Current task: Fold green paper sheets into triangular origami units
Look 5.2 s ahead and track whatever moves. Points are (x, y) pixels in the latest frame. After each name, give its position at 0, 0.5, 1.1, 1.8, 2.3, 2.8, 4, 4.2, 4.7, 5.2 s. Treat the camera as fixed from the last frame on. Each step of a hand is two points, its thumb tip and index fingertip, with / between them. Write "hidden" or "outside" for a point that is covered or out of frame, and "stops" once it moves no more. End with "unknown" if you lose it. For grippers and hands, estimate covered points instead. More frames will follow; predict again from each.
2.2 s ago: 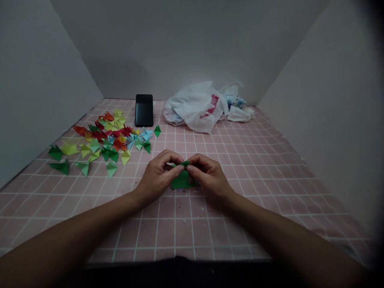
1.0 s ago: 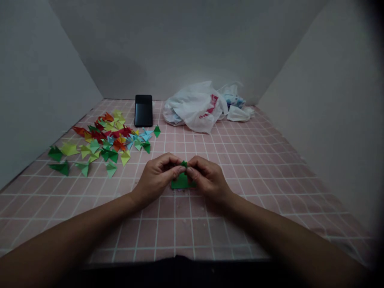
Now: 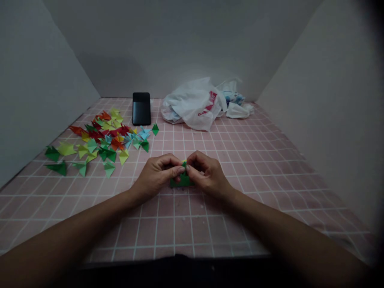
right hand: (186, 168)/(189, 170) (187, 168)/(186, 162) (188, 166)/(184, 163) (188, 165)/(184, 164) (189, 164)/(185, 166) (187, 165)/(191, 170) (187, 168)/(188, 168) (186, 166)/(189, 168) (180, 169)/(188, 170) (185, 158)/(187, 171)

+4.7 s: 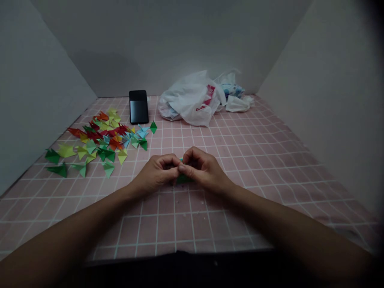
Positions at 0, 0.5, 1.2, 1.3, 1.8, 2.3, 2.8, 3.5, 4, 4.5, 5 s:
small folded green origami paper: (181, 166) (181, 165) (178, 166) (179, 166) (179, 161) (182, 164) (182, 166) (181, 161) (181, 159) (178, 155) (183, 148)
left hand: (185, 170)/(181, 173) (184, 163)/(180, 167) (180, 161)/(175, 167) (180, 160)/(175, 167) (180, 157)/(177, 163) (186, 169)/(182, 173) (185, 171)/(181, 176) (181, 161)/(177, 171) (181, 161)/(176, 169) (181, 159)/(178, 149) (186, 155)/(177, 142)
right hand: (178, 166)/(186, 166) (182, 155)/(185, 168) (175, 171)/(183, 183) (177, 170)/(181, 181) (179, 165)/(183, 176) (182, 161)/(188, 170) (182, 162)/(191, 174) (182, 160)/(187, 172) (184, 163)/(186, 170) (177, 158)/(182, 161) (186, 154)/(186, 151)

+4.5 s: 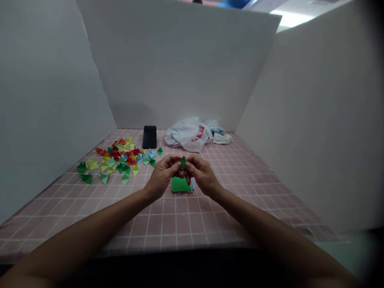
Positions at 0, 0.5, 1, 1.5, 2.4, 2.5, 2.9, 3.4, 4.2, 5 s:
small folded green origami paper: (183, 162) (187, 157) (183, 155) (177, 155) (173, 161) (174, 161) (176, 164) (176, 165) (175, 165) (175, 169)
left hand: (185, 163)/(182, 161) (188, 159)/(183, 155) (185, 157)/(178, 155) (178, 153)/(175, 156) (173, 161)/(168, 156) (172, 162)/(168, 156) (174, 167)/(173, 160) (176, 167)/(173, 161) (176, 166)/(175, 165) (175, 167)/(175, 167)
right hand: (183, 162)/(184, 167) (189, 157)/(187, 160) (183, 154)/(183, 156) (179, 156)/(179, 159) (175, 163)/(178, 161) (174, 164)/(177, 162) (175, 166)/(177, 161) (175, 165)/(178, 163) (175, 167)/(177, 164) (176, 169)/(176, 168)

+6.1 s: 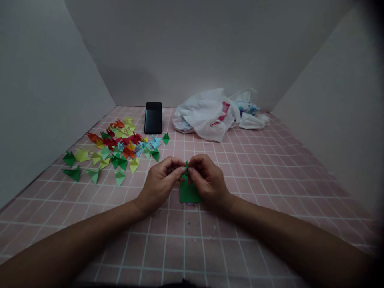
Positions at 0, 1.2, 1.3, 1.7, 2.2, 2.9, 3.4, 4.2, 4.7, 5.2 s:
left hand: (188, 169)/(185, 167) (188, 171)/(186, 172) (189, 171)/(187, 172) (189, 170)/(188, 171) (189, 171)/(186, 172) (184, 168)/(184, 169) (185, 170)/(183, 170) (181, 169)/(180, 165) (183, 171)/(183, 158) (184, 167)/(182, 160)
right hand: (189, 170)/(190, 168) (190, 174)/(187, 177) (190, 174)/(187, 176) (189, 173)/(187, 172) stops

